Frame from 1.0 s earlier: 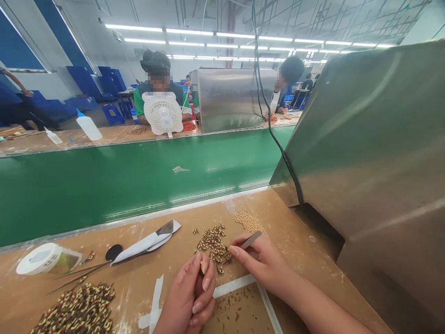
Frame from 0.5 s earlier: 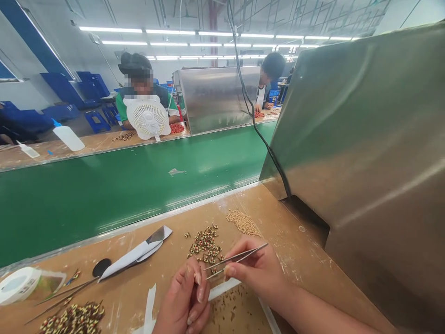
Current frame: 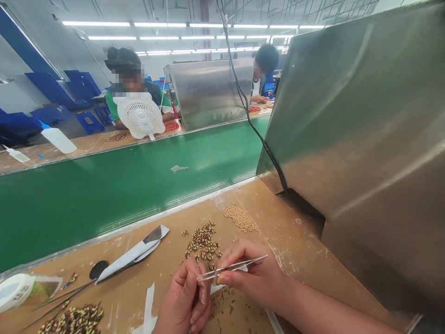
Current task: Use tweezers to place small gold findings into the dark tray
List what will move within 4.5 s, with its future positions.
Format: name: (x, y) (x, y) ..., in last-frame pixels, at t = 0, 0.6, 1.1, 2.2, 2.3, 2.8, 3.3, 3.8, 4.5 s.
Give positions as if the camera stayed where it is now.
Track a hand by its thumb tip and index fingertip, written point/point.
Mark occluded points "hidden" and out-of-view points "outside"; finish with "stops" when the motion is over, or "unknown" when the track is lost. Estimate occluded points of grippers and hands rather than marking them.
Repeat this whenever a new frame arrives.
metal tweezers: (234, 267) (234, 273) (232, 261) outside outside outside (231, 238) (235, 239) (236, 248)
small gold and brown finding: hidden hidden hidden hidden hidden hidden (200, 260) (207, 267) (213, 266)
left hand: (195, 267)/(201, 290) (195, 265)/(201, 290) (197, 265)/(202, 289) (192, 269)/(197, 258) (190, 269)/(194, 259) (190, 269)/(195, 259) (199, 263)/(205, 251) (208, 266)/(210, 264) (215, 266)/(216, 273)
right hand: (217, 284)/(225, 274) (216, 289)/(224, 281) (217, 273)/(226, 270) outside outside outside (227, 229)/(241, 240) (230, 227)/(243, 240) (226, 241)/(236, 253)

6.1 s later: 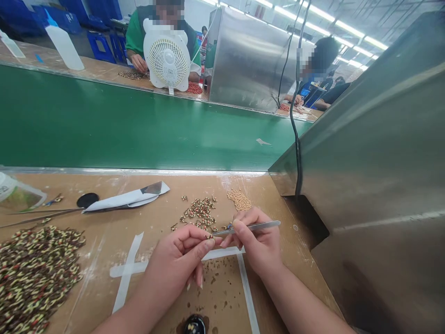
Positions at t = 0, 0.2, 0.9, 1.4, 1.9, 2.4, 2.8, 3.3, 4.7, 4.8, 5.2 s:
metal tweezers: (247, 228) (246, 228) (244, 207) (252, 212) (247, 225) (242, 208) (243, 229) (255, 211) (239, 217) (237, 222) (242, 220)
small gold and brown finding: (209, 237) (210, 236) (218, 216) stops
small gold finding with blue tip: (227, 229) (227, 229) (227, 229) (227, 229) (227, 229) (223, 207) (211, 236) (207, 241) hidden hidden hidden
left hand: (218, 237)/(212, 246) (215, 237)/(212, 241) (188, 221)/(196, 226) (183, 223)/(194, 229) (190, 223)/(199, 231) (194, 223)/(201, 234) (210, 241)/(212, 229) (211, 241)/(214, 244) (205, 226)/(215, 240) (206, 226)/(214, 246) (203, 223)/(204, 245)
right hand: (235, 220)/(241, 235) (236, 220)/(242, 234) (233, 200)/(239, 215) (240, 209)/(248, 221) (232, 225)/(243, 234) (232, 207)/(233, 214) (231, 228)/(235, 237) (251, 202)/(243, 212) (243, 211)/(233, 217) (241, 218)/(229, 222) (236, 220)/(238, 219)

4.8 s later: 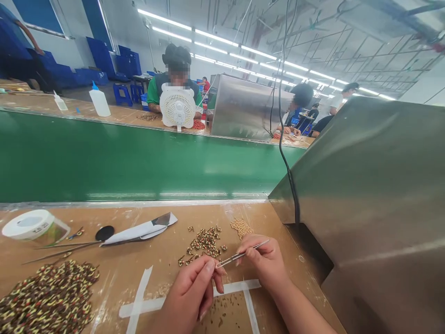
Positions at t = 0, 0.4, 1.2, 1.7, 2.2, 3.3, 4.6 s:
metal tweezers: (243, 253) (247, 252) (246, 259) (244, 257) (244, 291) outside (246, 251)
left hand: (215, 258)/(222, 280) (212, 255)/(213, 279) (212, 254)/(212, 279) (214, 254)/(212, 279) (199, 249)/(192, 273) (205, 250)/(206, 240) (215, 271)/(215, 253)
right hand: (246, 250)/(236, 253) (242, 252)/(244, 251) (243, 257)/(240, 261) (242, 254)/(239, 262) (236, 304)/(235, 304) outside (247, 237)/(246, 253)

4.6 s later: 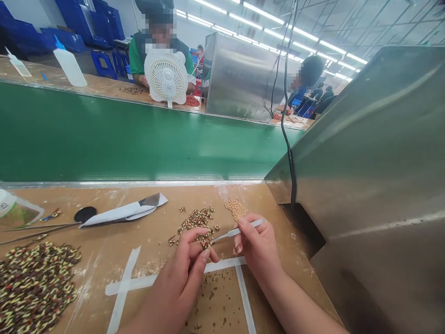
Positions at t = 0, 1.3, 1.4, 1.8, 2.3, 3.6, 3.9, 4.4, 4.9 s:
metal tweezers: (237, 231) (236, 233) (237, 233) (239, 229) (249, 209) (258, 200) (254, 198) stops
small gold finding with blue tip: (207, 243) (206, 243) (205, 243) (204, 242) (164, 212) (170, 219) stops
small gold and brown finding: hidden hidden hidden hidden hidden hidden (130, 256) (204, 243) (208, 247)
left hand: (204, 251)/(205, 233) (203, 251)/(204, 238) (202, 250)/(204, 238) (203, 250)/(201, 238) (168, 216)/(163, 217) (61, 267)/(61, 270) (139, 246)/(120, 251) (206, 243)/(201, 231) (209, 242)/(208, 243)
right hand: (239, 217)/(238, 232) (233, 218)/(236, 238) (233, 219)/(236, 240) (241, 215)/(239, 231) (258, 203)/(239, 201) (266, 199)/(247, 198) (260, 193)/(246, 197) (257, 189)/(251, 202) (254, 193)/(250, 205)

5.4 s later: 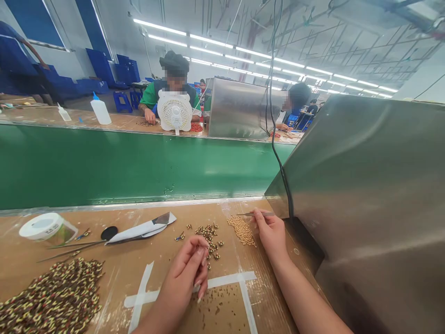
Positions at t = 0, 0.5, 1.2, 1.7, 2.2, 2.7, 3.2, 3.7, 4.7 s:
metal tweezers: (254, 214) (255, 214) (239, 239) (240, 241) (243, 244) (245, 249) (244, 251) (242, 257) (224, 318)
left hand: (206, 245)/(209, 249) (209, 250)/(212, 258) (214, 250)/(220, 260) (212, 245)/(208, 264) (213, 245)/(206, 262) (213, 245)/(211, 258) (213, 244)/(212, 258) (203, 242)/(199, 265) (205, 252)/(191, 272)
right hand: (254, 209)/(250, 218) (253, 209)/(251, 215) (243, 232)/(235, 242) (240, 237)/(232, 247) (242, 242)/(234, 249) (243, 250)/(232, 250) (243, 257)/(231, 253) (242, 256)/(234, 267) outside

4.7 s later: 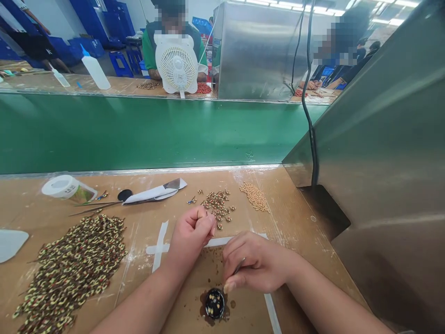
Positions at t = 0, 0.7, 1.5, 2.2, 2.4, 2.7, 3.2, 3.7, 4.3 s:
metal tweezers: (235, 272) (235, 274) (237, 265) (245, 288) (241, 290) (242, 291) (221, 238) (226, 249) (216, 252)
left hand: (215, 214)/(201, 231) (218, 209)/(205, 213) (208, 206)/(212, 206) (216, 219)/(221, 219) (213, 216)/(219, 217) (209, 210)/(214, 210) (183, 208)/(200, 198) (169, 200)/(195, 188) (165, 201)/(191, 191)
right hand: (226, 296)/(235, 294) (225, 298)/(231, 298) (230, 267)/(234, 270) (244, 299)/(243, 275) (237, 304)/(238, 284) (236, 301)/(239, 295) (210, 242)/(213, 233) (213, 256)/(212, 241) (208, 257)/(209, 244)

